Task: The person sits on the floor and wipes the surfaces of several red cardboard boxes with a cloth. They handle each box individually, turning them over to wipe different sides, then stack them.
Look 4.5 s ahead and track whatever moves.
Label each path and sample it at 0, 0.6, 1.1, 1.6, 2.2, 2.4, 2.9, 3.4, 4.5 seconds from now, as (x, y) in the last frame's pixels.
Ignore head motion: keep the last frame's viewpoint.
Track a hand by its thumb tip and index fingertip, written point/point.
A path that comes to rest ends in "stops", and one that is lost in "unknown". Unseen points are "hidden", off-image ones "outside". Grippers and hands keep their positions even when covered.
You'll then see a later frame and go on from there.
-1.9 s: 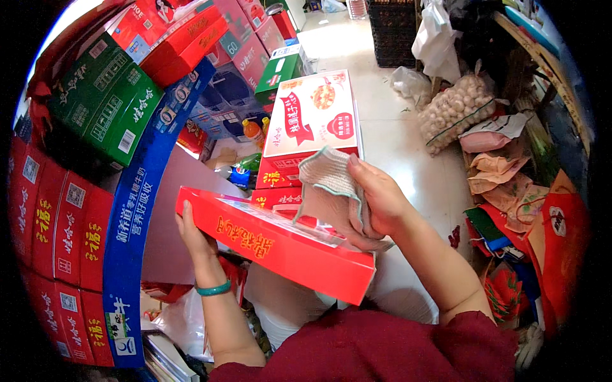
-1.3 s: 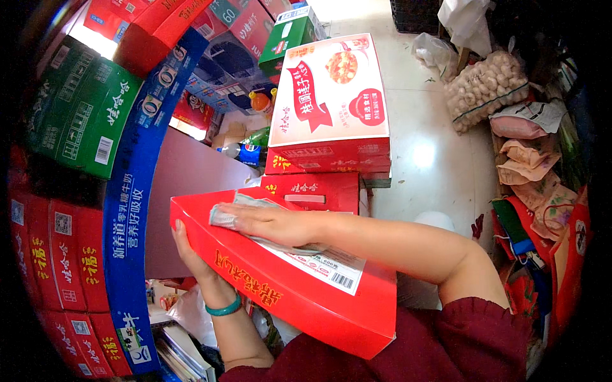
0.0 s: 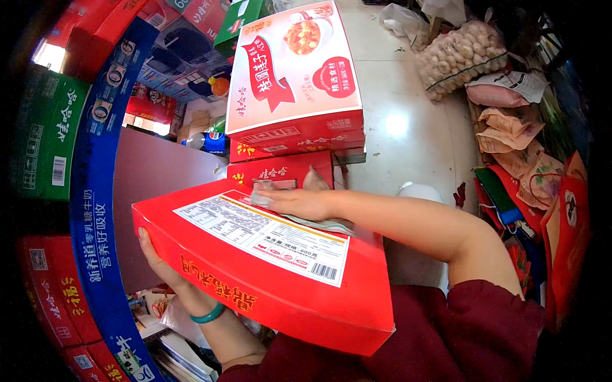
pale grey cloth with green trim: (282, 196) (273, 264) (324, 245) (287, 210) (266, 185) (296, 208) (242, 184) (217, 185) (363, 251)
left hand: (139, 232)/(166, 210) (140, 227)/(167, 204) (141, 235)/(167, 209) (139, 234)/(166, 211) (138, 235)/(163, 211) (140, 235)/(163, 212) (139, 235)/(165, 209) (141, 243)/(160, 219) (141, 251)/(164, 228)
right hand: (268, 209)/(257, 195) (298, 304)/(252, 276) (319, 258)/(297, 246) (280, 213)/(279, 214) (257, 184)/(256, 188) (300, 217)/(309, 218) (243, 199)/(238, 202) (218, 193)/(220, 195) (370, 267)/(350, 240)

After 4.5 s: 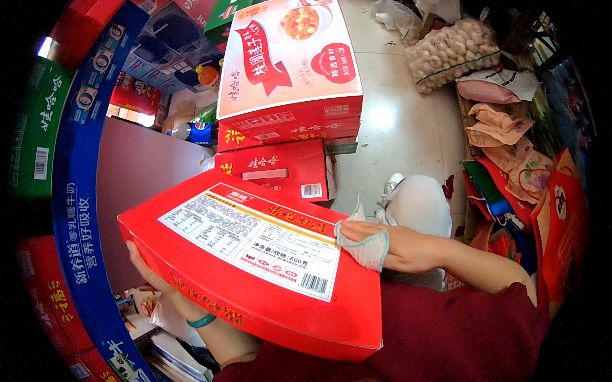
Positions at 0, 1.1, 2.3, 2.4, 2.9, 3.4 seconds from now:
red gift box with yellow illustrated lid: (251, 250) (258, 262) (251, 222) (241, 218) (247, 228) (252, 217)
pale grey cloth with green trim: (363, 241) (176, 210) (286, 149) (283, 158) (298, 172) (298, 172)
left hand: (126, 248)/(149, 222) (128, 244)/(149, 211) (145, 216)/(137, 205) (141, 213)/(136, 201) (146, 210)/(144, 202) (143, 231)/(154, 198)
right hand: (367, 258)/(345, 230) (177, 222)/(163, 204) (287, 149)/(280, 132) (299, 157)/(290, 138) (369, 277)/(371, 205) (356, 248)/(371, 204)

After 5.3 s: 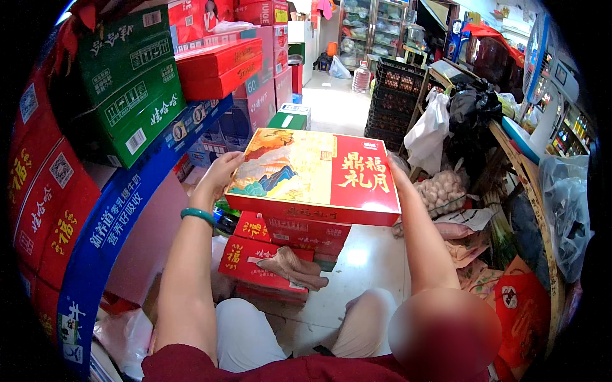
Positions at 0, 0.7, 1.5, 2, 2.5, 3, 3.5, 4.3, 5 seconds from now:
red gift box with white label: (218, 59) (218, 59) (213, 62) (227, 57) (251, 59) (248, 59) (312, 75) (264, 264) (227, 281)
left hand: (245, 154)/(248, 157) (228, 221)/(229, 219) (230, 222)/(232, 219) (234, 221)/(235, 218) (232, 222)/(233, 219) (235, 220)/(237, 218) (225, 219)/(228, 216) (152, 275)/(179, 261) (154, 330)/(149, 307)
right hand: (388, 152)/(371, 160) (287, 73)/(294, 89) (213, 46)/(228, 57) (246, 41)/(248, 47) (315, 35)/(307, 58) (305, 35)/(293, 40) (440, 97)/(419, 86) (394, 313)/(380, 267) (340, 270)/(315, 271)

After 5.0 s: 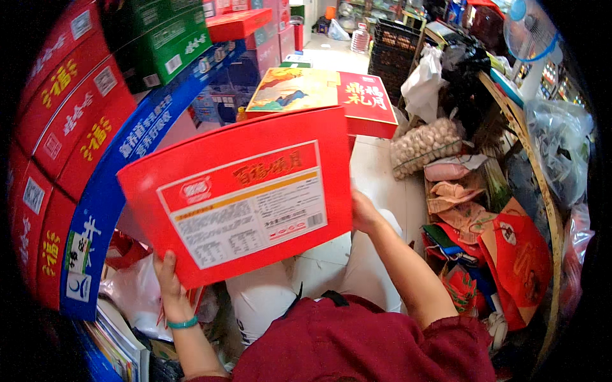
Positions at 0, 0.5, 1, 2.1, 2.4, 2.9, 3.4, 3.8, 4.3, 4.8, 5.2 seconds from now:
pale grey cloth with green trim: hidden (295, 185) (346, 192) (361, 201) (368, 200) (222, 104) (279, 137) (399, 139) (222, 157) (246, 186) (238, 184)
red gift box with white label: (244, 196) (196, 204) (246, 167) (288, 164) (290, 164) (294, 164) (290, 167) (293, 161) (296, 159) (279, 154) (281, 154)
left hand: (170, 251)/(164, 233) (141, 282)/(126, 261) (175, 213)/(159, 192) (219, 176)/(219, 165) (205, 159)/(210, 149) (206, 163)/(212, 153) (205, 163)/(210, 154) (209, 158)/(215, 149) (202, 154)/(218, 142) (197, 155)/(216, 142) (196, 155)/(217, 142)
right hand: (348, 178)/(324, 185) (301, 189)/(302, 175) (355, 171)/(344, 165) (370, 187)/(367, 184) (379, 187)/(376, 184) (230, 117)/(231, 96) (273, 129)/(278, 115) (407, 120)/(407, 115) (237, 160)/(217, 147) (262, 188)/(246, 181) (248, 196)/(234, 188)

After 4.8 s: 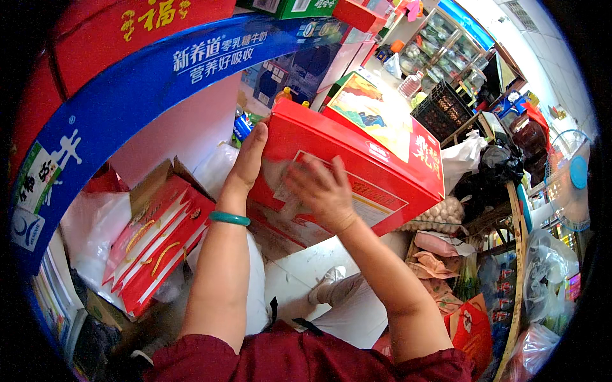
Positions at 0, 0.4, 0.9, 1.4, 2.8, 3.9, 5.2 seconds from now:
pale grey cloth with green trim: (283, 181) (273, 173) (311, 216) (297, 162) (402, 205) (365, 236) (388, 184)
red gift box with white label: (346, 174) (348, 175) (349, 174) (353, 174) (330, 180) (347, 179) (346, 172)
left hand: (259, 121)/(279, 117) (257, 121)/(280, 118) (276, 129)/(281, 118) (275, 128)/(279, 117) (255, 130)/(263, 121) (266, 128)/(275, 120) (274, 129)/(279, 120)
right hand: (303, 194)/(290, 178) (281, 193)/(270, 176) (318, 221)/(309, 209) (299, 191)/(286, 170) (391, 214)/(402, 199) (378, 230)/(398, 227) (375, 200)/(388, 181)

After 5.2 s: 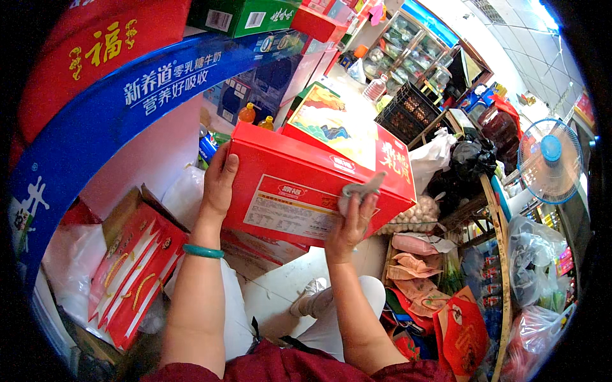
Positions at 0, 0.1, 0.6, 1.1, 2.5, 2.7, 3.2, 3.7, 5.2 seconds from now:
pale grey cloth with green trim: (356, 196) (339, 188) (258, 194) (261, 233) (280, 202) (247, 205) (269, 241) (349, 262) (364, 180)
left hand: (232, 153)/(239, 142) (232, 154)/(239, 142) (213, 153)/(234, 143) (237, 156)/(239, 142) (248, 155)/(245, 137) (254, 156)/(251, 135) (238, 157)/(240, 143) (234, 157)/(238, 142) (226, 162)/(234, 144)
right hand: (344, 212)/(356, 193) (325, 206)/(332, 185) (247, 212)/(232, 188) (250, 245)/(238, 229) (284, 221)/(279, 205) (244, 216)/(237, 203) (276, 248)/(267, 239) (357, 258)/(363, 251) (340, 184)/(345, 163)

